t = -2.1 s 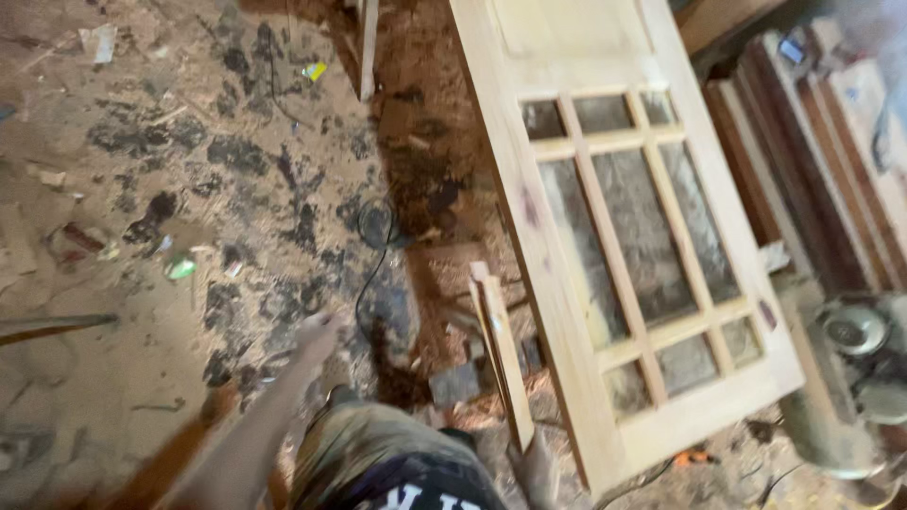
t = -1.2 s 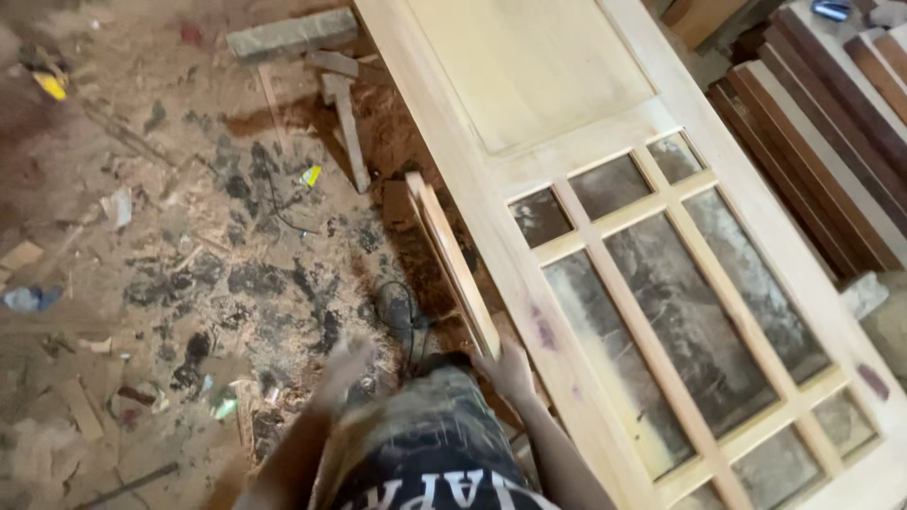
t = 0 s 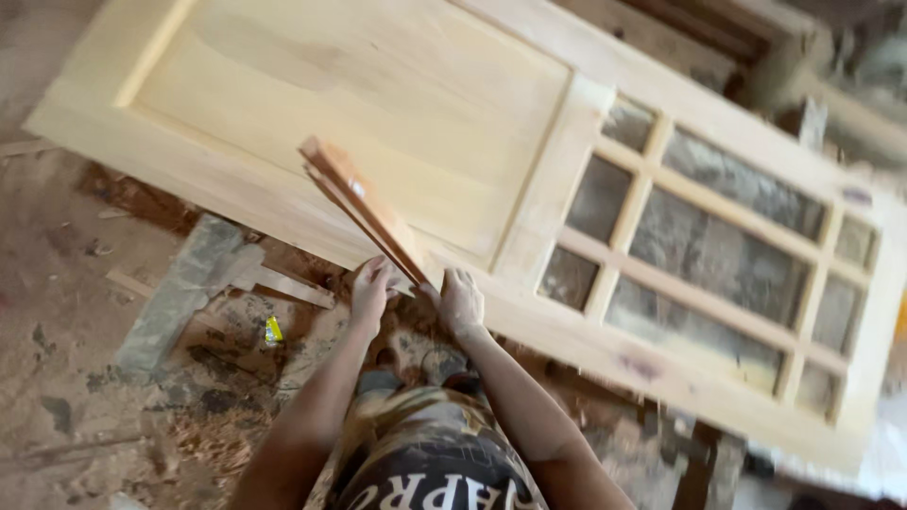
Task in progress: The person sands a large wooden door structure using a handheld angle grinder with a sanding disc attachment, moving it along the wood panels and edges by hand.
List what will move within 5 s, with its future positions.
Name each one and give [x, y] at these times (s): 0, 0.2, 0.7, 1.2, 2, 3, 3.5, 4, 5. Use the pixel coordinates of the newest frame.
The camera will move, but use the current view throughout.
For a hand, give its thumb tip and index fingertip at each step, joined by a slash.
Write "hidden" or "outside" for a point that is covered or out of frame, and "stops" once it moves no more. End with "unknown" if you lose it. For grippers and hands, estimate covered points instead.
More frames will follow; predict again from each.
orange and black angle grinder: hidden hidden hidden [537, 327] [555, 455] outside [657, 496] [689, 426] [672, 453]
thin wooden strip: [377, 215] [403, 178] [550, 311] [491, 356] [578, 452] [546, 326] [519, 283] [529, 314] [529, 314]
bundle of wooden strips: [363, 220] [330, 195] [428, 183] stops
left hand: [387, 266]/[382, 257] [433, 275]/[430, 261] [531, 370]/[519, 356] [522, 406]/[514, 399] [566, 433]/[569, 422] [552, 313]/[541, 317] [511, 281]/[516, 273] [576, 381]/[569, 340] [632, 489]/[623, 459]
right hand: [422, 284]/[446, 275] [432, 289]/[452, 283] [526, 355]/[533, 353] [531, 345]/[542, 340] [538, 471]/[538, 470] outside/[587, 501] [641, 495]/[644, 480] [673, 433]/[672, 407] [693, 468]/[664, 449]

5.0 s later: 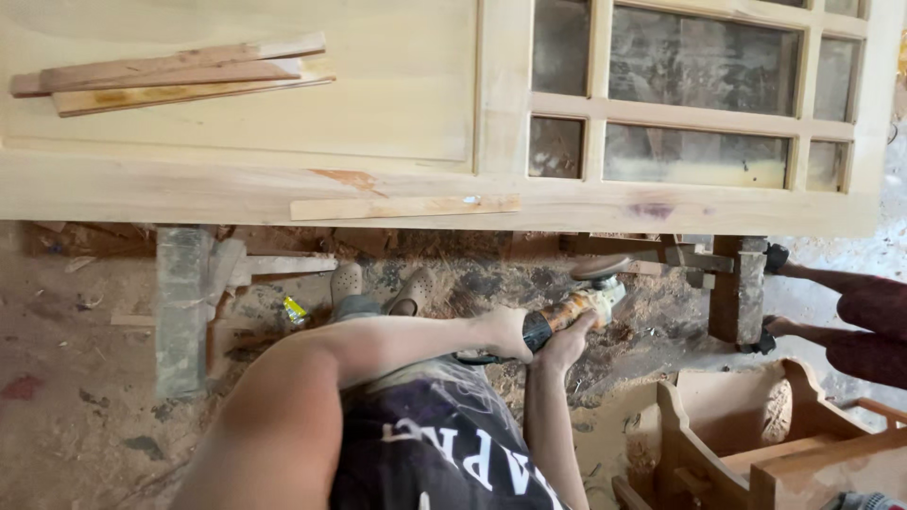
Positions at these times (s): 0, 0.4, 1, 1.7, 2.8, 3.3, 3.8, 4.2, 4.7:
orange and black angle grinder: [570, 309] [495, 289] [380, 250] [434, 243] [420, 231] [413, 242] [504, 239] [473, 239] [402, 249]
thin wooden strip: [405, 207] [405, 207] [374, 213] [395, 213] [388, 211] [385, 213] [397, 212] [392, 212] [381, 212]
left hand: [527, 361]/[522, 332] [468, 346]/[478, 330] [307, 223]/[304, 198] stops
right hand: [594, 316]/[569, 306] [495, 283]/[500, 270] [363, 273]/[383, 250] [418, 267]/[437, 246] [401, 256]/[421, 237] [397, 266]/[415, 246] [484, 262]/[501, 253] [451, 262]/[469, 251] [388, 270]/[410, 249]

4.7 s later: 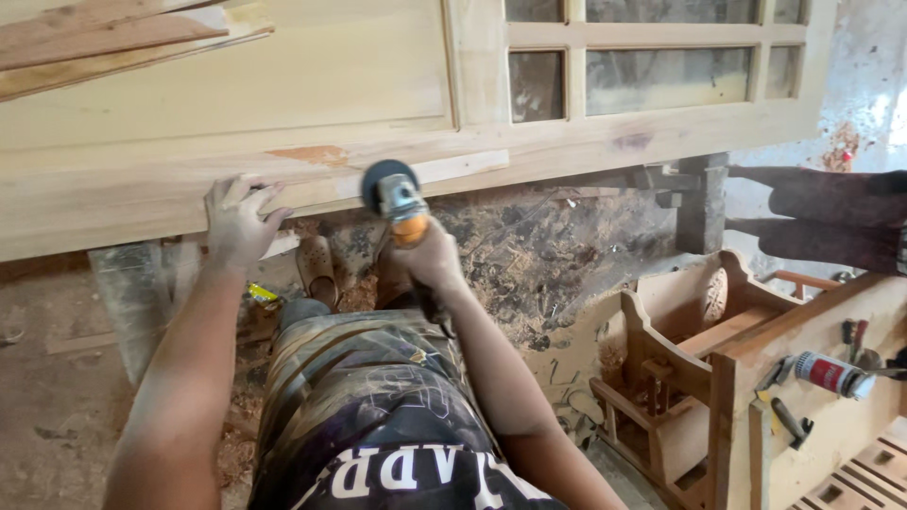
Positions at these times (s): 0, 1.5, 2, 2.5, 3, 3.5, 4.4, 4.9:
orange and black angle grinder: [407, 225] [453, 219] [512, 205] [420, 210] [465, 225] [580, 248] [507, 243] [373, 214]
thin wooden strip: [361, 186] [375, 187] [371, 190] [359, 188] [370, 187] [389, 183] [352, 173] [319, 171]
left hand: [289, 212]/[281, 186] [274, 217]/[262, 195] [274, 222]/[261, 198] [272, 220]/[261, 197] [274, 218]/[262, 198] [398, 206]/[383, 165] [326, 199]/[316, 206] [245, 201]/[226, 176]
right hand: [396, 251]/[413, 224] [437, 248]/[452, 224] [492, 223]/[501, 215] [400, 237]/[416, 217] [454, 256]/[468, 230] [560, 252]/[568, 242] [486, 268]/[496, 253] [363, 245]/[383, 215]

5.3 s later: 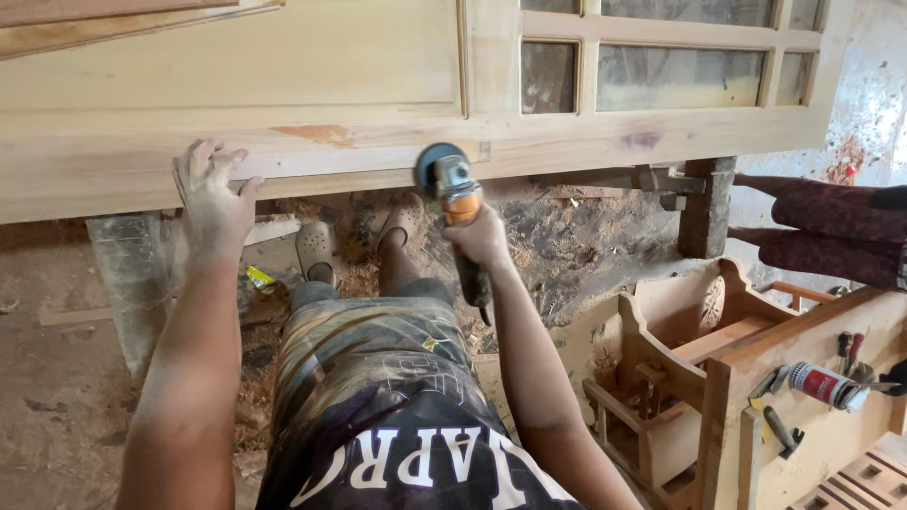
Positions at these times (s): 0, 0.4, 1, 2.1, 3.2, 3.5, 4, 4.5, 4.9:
orange and black angle grinder: [459, 204] [512, 197] [407, 186] [433, 192] [412, 176] [504, 210] [603, 280] [522, 235] [472, 233]
thin wooden strip: [351, 160] [353, 164] [351, 162] [340, 156] [343, 150] [427, 151] [722, 104] [692, 77] [692, 77]
bundle of wooden strips: [113, 20] [113, 20] [113, 20] [113, 20] [113, 20] [113, 20] [113, 20] [113, 20] [92, 13]
left hand: [261, 187]/[245, 162] [266, 189]/[251, 164] [268, 185]/[250, 160] [260, 189]/[253, 162] [263, 186]/[256, 159] [320, 179]/[316, 153] [565, 108]/[581, 84] outside [56, 10]/outside
right hand: [446, 236]/[458, 217] [492, 213]/[501, 207] [394, 218]/[409, 195] [423, 224]/[433, 202] [400, 202]/[416, 186] [480, 234]/[493, 220] [582, 287]/[588, 280] [501, 251]/[507, 241] [451, 254]/[458, 247]

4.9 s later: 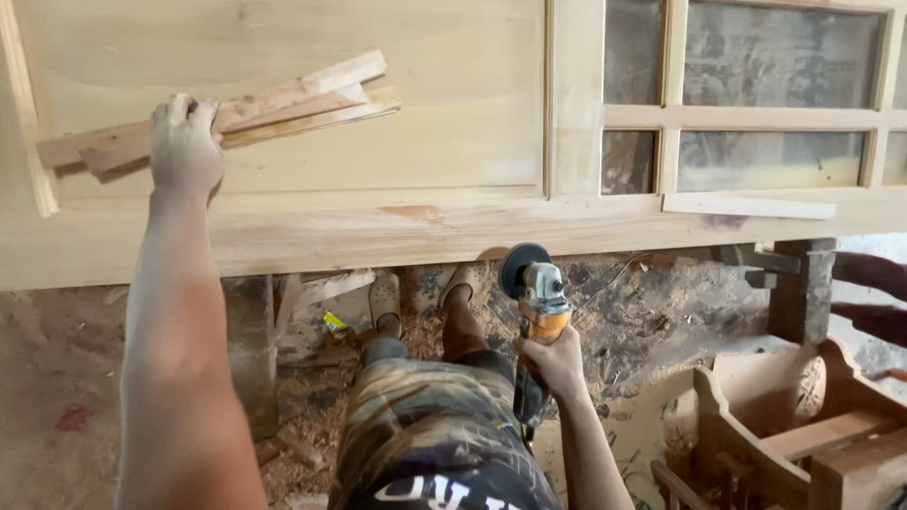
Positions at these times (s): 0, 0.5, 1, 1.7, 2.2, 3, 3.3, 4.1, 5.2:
orange and black angle grinder: [540, 323] [544, 333] [516, 313] [520, 264] [481, 274] [500, 291] [551, 282] [449, 271] [606, 306]
thin wooden strip: [238, 111] [261, 140] [420, 242] [418, 243] [417, 242] [417, 242] [414, 246] [407, 244] [416, 245]
bundle of wooden strips: [238, 127] [244, 146] stops
left hand: [216, 133]/[216, 112] [242, 168]/[228, 138] [402, 250]/[406, 235] [334, 265]/[330, 241] [337, 263]/[329, 240] [338, 265]/[328, 240] [338, 265]/[328, 242] [339, 265]/[329, 241] [332, 262]/[323, 243]
right hand: [518, 342]/[526, 335] [519, 356]/[528, 349] [498, 341]/[511, 317] [503, 295]/[516, 281] [466, 303]/[482, 280] [485, 318]/[499, 297] [531, 301]/[544, 289] [434, 301]/[447, 280] [576, 313]/[589, 307]

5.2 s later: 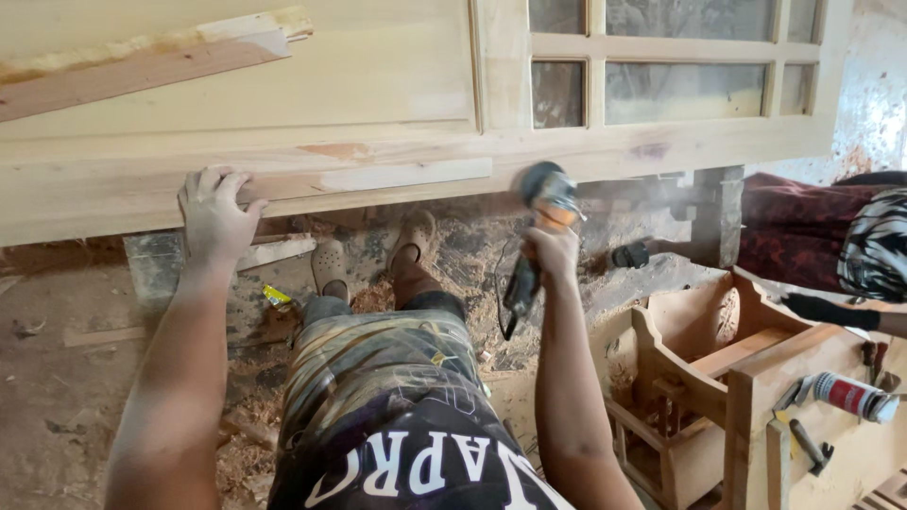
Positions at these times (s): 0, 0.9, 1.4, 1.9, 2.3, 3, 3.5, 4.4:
orange and black angle grinder: [550, 222] [430, 209] [505, 200] [414, 202] [410, 210] [576, 237] [544, 237] [390, 216]
thin wooden strip: [354, 178] [353, 176] [350, 178] [353, 178] [352, 177] [360, 175] [320, 143] [312, 184]
left hand: [262, 201]/[249, 180] [255, 204]/[241, 184] [254, 207]/[240, 181] [259, 206]/[244, 182] [260, 205]/[243, 181] [400, 182]/[391, 144] [325, 136]/[324, 138] [269, 204]/[264, 179]
right hand: [522, 233]/[534, 227] [418, 244]/[431, 223] [485, 220]/[495, 209] [403, 234]/[415, 214] [401, 242]/[414, 218] [550, 247]/[560, 242] [539, 233]/[534, 234] [368, 236]/[387, 228]

